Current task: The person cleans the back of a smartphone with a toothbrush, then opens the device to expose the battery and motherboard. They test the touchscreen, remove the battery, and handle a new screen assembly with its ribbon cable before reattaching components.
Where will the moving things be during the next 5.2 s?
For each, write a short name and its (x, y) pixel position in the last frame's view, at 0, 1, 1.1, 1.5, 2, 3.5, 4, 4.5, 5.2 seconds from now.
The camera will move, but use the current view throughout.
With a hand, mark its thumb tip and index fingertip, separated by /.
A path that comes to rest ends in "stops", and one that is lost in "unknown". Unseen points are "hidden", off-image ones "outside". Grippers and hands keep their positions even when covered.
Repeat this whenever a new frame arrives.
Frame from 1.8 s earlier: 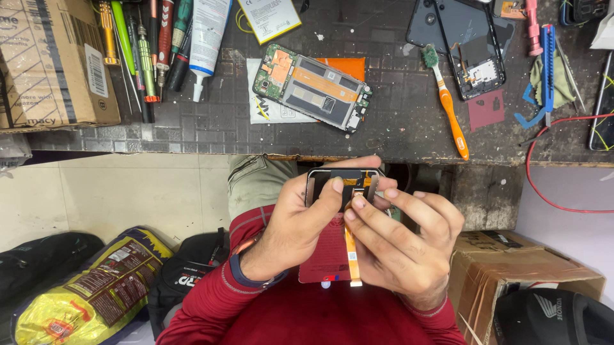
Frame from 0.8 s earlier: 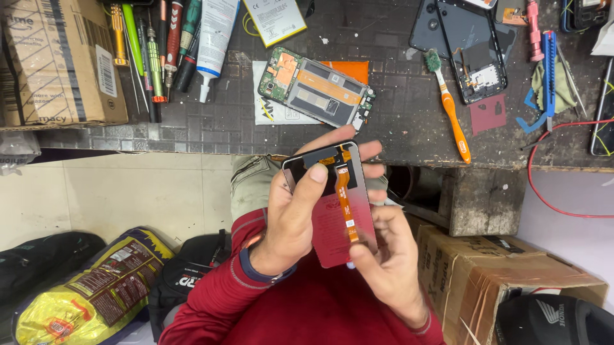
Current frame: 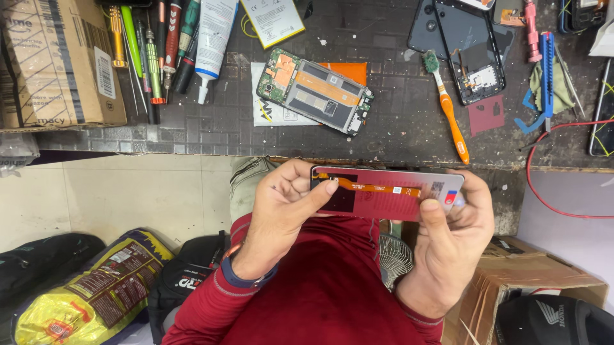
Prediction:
replacement phone screen with orange ribbon cable: (386, 194) (374, 208) (373, 206) (374, 197) (372, 199) (378, 193) (363, 185) (345, 186) (368, 181)
small red and blue pull tab: (451, 197) (397, 176) (395, 173) (395, 178) (396, 182) (407, 180) (451, 169) (490, 148) (531, 126)
left hand: (329, 186)/(329, 177) (365, 209)/(386, 190) (365, 205)/(385, 189) (375, 216)/(382, 185) (378, 224)/(375, 189) (381, 223)/(372, 180) (384, 217)/(374, 178) (358, 193)/(370, 169) (355, 164)/(377, 157)
right hand: (430, 197)/(454, 175) (391, 194)/(399, 169) (391, 191)/(397, 168) (396, 184)/(403, 164) (393, 186)/(403, 176) (405, 184)/(416, 185) (456, 172)/(460, 175) (518, 143)/(518, 136) (455, 216)/(431, 196)

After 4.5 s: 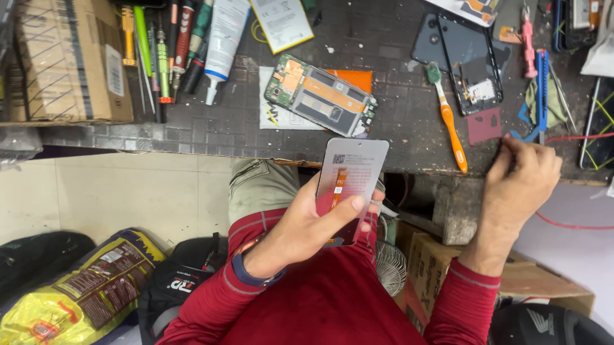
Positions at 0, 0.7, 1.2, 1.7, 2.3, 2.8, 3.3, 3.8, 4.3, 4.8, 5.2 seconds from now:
replacement phone screen with orange ribbon cable: (345, 192) (368, 188) (394, 207) (433, 202) (429, 202) (426, 198) (429, 177) (439, 166) (487, 204) (470, 203) (487, 223)
phone chassis with green motherboard: (319, 97) (319, 97) (319, 97) (319, 97) (319, 97) (336, 105) (363, 99) (360, 74) (353, 126) (377, 137) (370, 142)
small red and blue pull tab: (473, 163) (509, 142) stops
left hand: (358, 199)/(370, 176) (357, 171)/(377, 166) (373, 200)/(368, 171) (333, 146)/(342, 115) (331, 135)/(351, 102) (273, 106)/(316, 48) (299, 125)/(331, 20) (333, 109)/outside (272, 87)/(318, 59) (299, 96)/(334, 80) (305, 82)/(347, 79)
right hand: (507, 157)/(507, 151) (448, 224)/(426, 204) (404, 216)/(391, 188) (449, 217)/(409, 179) (448, 216)/(404, 181) (458, 211)/(407, 171) (473, 182)/(414, 150) (480, 169)/(426, 138) (537, 221)/(489, 180) (525, 217)/(466, 181) (541, 250)/(479, 196)

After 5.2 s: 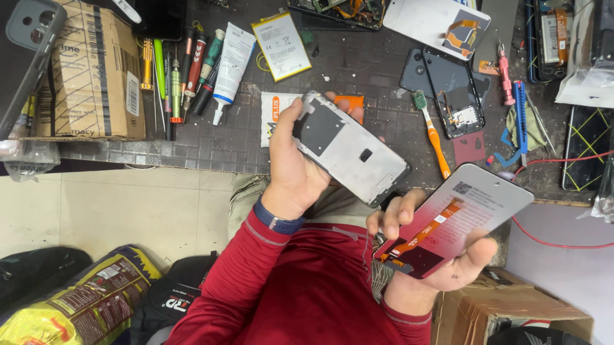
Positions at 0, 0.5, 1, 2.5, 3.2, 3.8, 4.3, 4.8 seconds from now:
replacement phone screen with orange ribbon cable: (451, 220) (428, 215) (424, 222) (393, 211) (357, 198) (346, 177) (360, 175) (361, 174)
phone chassis with green motherboard: (349, 149) (338, 149) (351, 176) (329, 171) (340, 171) (334, 166) (342, 165) (355, 174)
left hand: (294, 100)/(330, 97) (284, 125)/(351, 109) (330, 155)/(360, 134) (302, 185)/(334, 133) (324, 199)/(334, 138) (326, 212)/(336, 136) (342, 205)/(355, 138) (348, 205)/(363, 134)
right hand: (497, 244)/(442, 197) (474, 233)/(413, 194) (442, 272)/(403, 200) (380, 255)/(412, 187) (344, 238)/(381, 172) (330, 221)/(362, 173) (347, 218)/(377, 175) (346, 212)/(374, 171)

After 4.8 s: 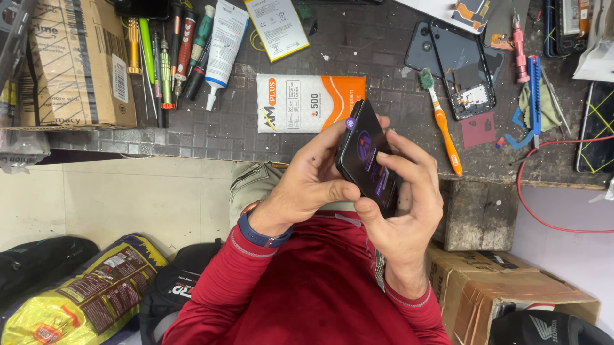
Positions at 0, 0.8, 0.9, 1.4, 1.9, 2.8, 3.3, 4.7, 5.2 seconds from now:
replacement phone screen with orange ribbon cable: (369, 159) (348, 160) (345, 157) (333, 153) (342, 158) hidden hidden hidden hidden
phone chassis with green motherboard: (361, 159) (346, 163) (342, 160) (331, 156) (340, 163) (325, 164) (316, 153) (328, 164) (328, 167)
left hand: (355, 194)/(371, 116) (334, 190)/(359, 119) (330, 188)/(358, 121) (293, 154)/(337, 102) (309, 156)/(333, 116) (298, 160)/(348, 119) (275, 155)/(327, 111) (285, 168)/(342, 134) (295, 173)/(333, 139)
right hand: (353, 201)/(383, 156) (337, 206)/(352, 159) (334, 207)/(351, 157) (368, 201)/(381, 179) (380, 193)/(382, 188) (356, 219)/(363, 188) (336, 213)/(344, 205) (331, 186)/(340, 166) (333, 180)/(342, 170)

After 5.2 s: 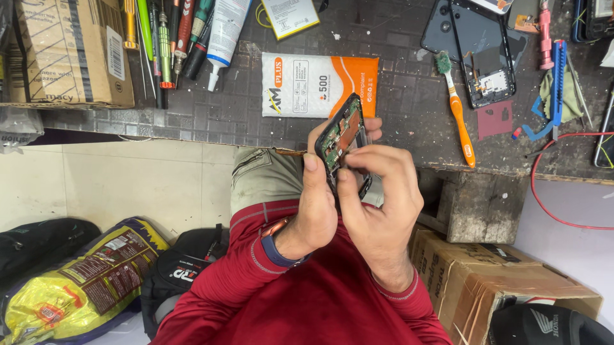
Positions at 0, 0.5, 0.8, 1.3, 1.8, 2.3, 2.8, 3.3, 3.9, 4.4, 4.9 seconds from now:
phone chassis with green motherboard: (343, 151) (343, 155) (339, 152) (341, 151) (346, 152) (347, 157) (343, 164) (352, 164) (353, 164) (343, 174) (345, 193)
left hand: (307, 157)/(348, 122) (308, 159)/(345, 121) (302, 153)/(342, 116) (305, 145)/(346, 114) (311, 146)/(351, 117) (315, 151)/(354, 123) (312, 160)/(352, 131) (319, 166)/(363, 142) (316, 164)/(364, 138) (294, 150)/(368, 143) (299, 147)/(374, 154)
right hand: (347, 167)/(359, 156) (341, 171)/(359, 147) (339, 174)/(364, 149) (346, 165)/(365, 154) (351, 166)/(359, 150) (348, 169)/(355, 153) (345, 175)/(350, 162) (353, 176)/(357, 164) (355, 182)/(360, 165) (345, 196)/(352, 171) (361, 213)/(345, 176)

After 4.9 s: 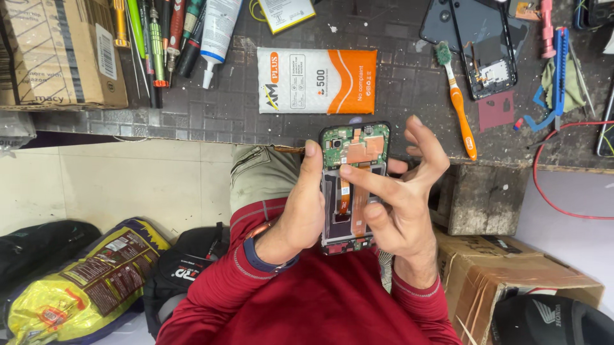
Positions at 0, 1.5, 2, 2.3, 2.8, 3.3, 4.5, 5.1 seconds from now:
phone chassis with green motherboard: (352, 188) (355, 156) (359, 151) (358, 150) (358, 145) (368, 133) (356, 134) (345, 133)
left hand: (304, 141)/(382, 147) (316, 141)/(374, 118) (321, 140)/(375, 120) (322, 139)/(378, 119) (327, 142)/(371, 112) (348, 149)/(373, 103) (333, 143)/(360, 103) (319, 137)/(353, 95)
right hand: (371, 208)/(352, 170) (346, 177)/(351, 166) (349, 174)/(357, 164) (347, 173)/(355, 163) (349, 171)/(355, 163) (364, 173)/(370, 159) (357, 177)/(364, 164) (342, 190)/(351, 178)

